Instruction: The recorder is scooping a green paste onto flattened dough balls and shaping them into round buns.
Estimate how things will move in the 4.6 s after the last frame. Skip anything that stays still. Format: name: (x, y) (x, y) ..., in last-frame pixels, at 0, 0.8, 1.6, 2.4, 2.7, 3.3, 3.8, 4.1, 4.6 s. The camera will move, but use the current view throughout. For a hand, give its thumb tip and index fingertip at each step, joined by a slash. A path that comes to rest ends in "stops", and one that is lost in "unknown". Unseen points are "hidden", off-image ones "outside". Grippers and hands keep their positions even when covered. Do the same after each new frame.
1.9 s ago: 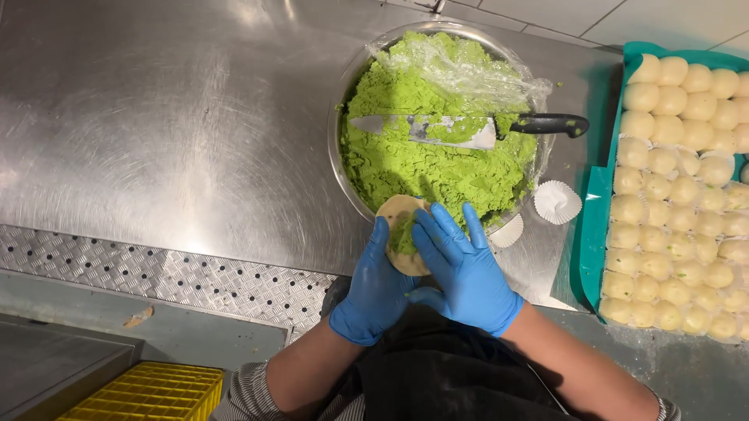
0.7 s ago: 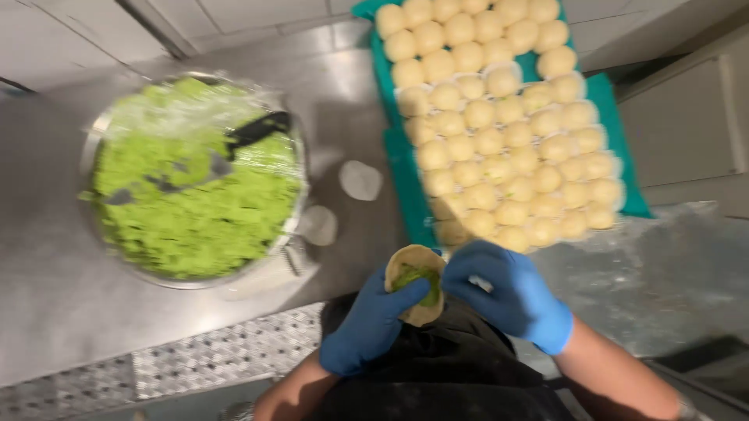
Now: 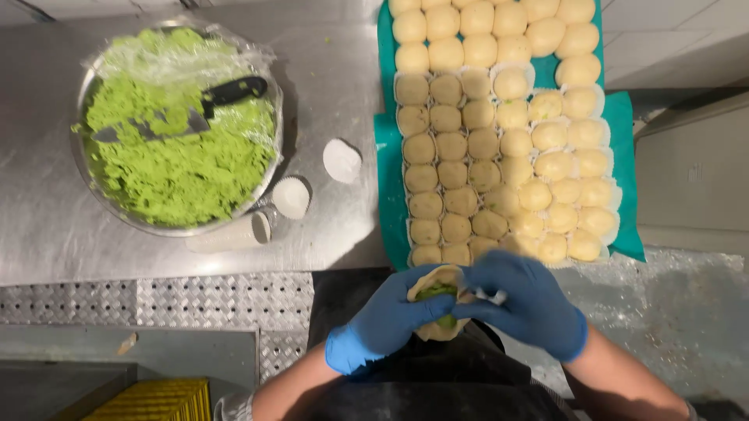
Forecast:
dough bun with green paste filling: (440, 302) (446, 298) (456, 283) (466, 295) (468, 304) (471, 287) (470, 304) (473, 289) (469, 312)
left hand: (447, 301)/(465, 285) (453, 290)/(460, 245) (468, 280)/(487, 243) (476, 286)/(499, 264) (474, 301)/(501, 270) (477, 283)/(501, 252) (479, 296)/(499, 274) (476, 285)/(502, 261) (478, 303)/(496, 280)
right hand: (461, 317)/(467, 281) (474, 288)/(478, 272) (487, 280)/(486, 270) (487, 287)/(495, 278) (497, 319)/(501, 304) (491, 284)/(499, 277) (482, 316)/(477, 277) (491, 286)/(496, 274) (479, 325)/(483, 297)

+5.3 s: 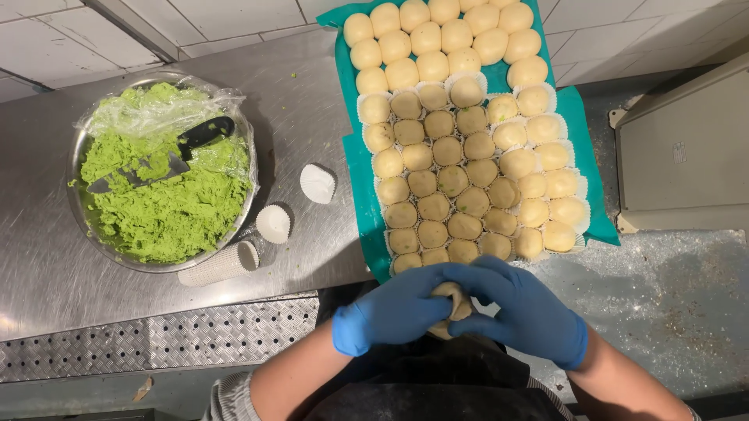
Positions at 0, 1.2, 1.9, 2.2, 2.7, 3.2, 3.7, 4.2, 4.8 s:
dough bun with green paste filling: (448, 308) (444, 306) (445, 308) (442, 301) (453, 296) (461, 294) (431, 275) (416, 285) (443, 288)
left hand: (451, 305)/(478, 283) (396, 231)/(484, 230) (396, 230)/(493, 234) (394, 240)/(466, 225) (407, 245)/(466, 235) (492, 314)/(475, 232) (423, 262)/(428, 257) (412, 275)/(424, 276) (423, 255)/(429, 210)
right hand: (457, 327)/(452, 289) (456, 313)/(467, 301) (439, 349)/(453, 308) (444, 302)/(456, 292) (456, 289)/(475, 290) (463, 265)/(468, 264) (489, 279)/(484, 271) (486, 300)/(478, 266) (457, 297)/(452, 266)

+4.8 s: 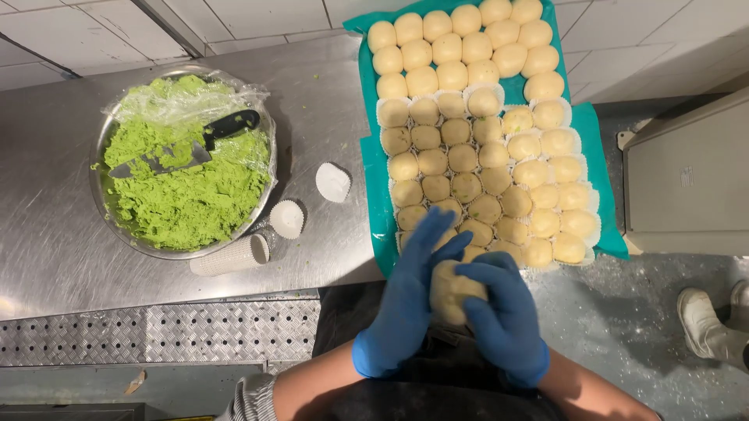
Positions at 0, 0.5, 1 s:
dough bun with green paste filling: (455, 292) (458, 312) (443, 308)
left hand: (439, 258)/(445, 213) (424, 258)/(488, 257) (405, 250)/(471, 239)
right hand: (469, 302)/(465, 270) (469, 309)/(480, 310) (444, 312)/(457, 304)

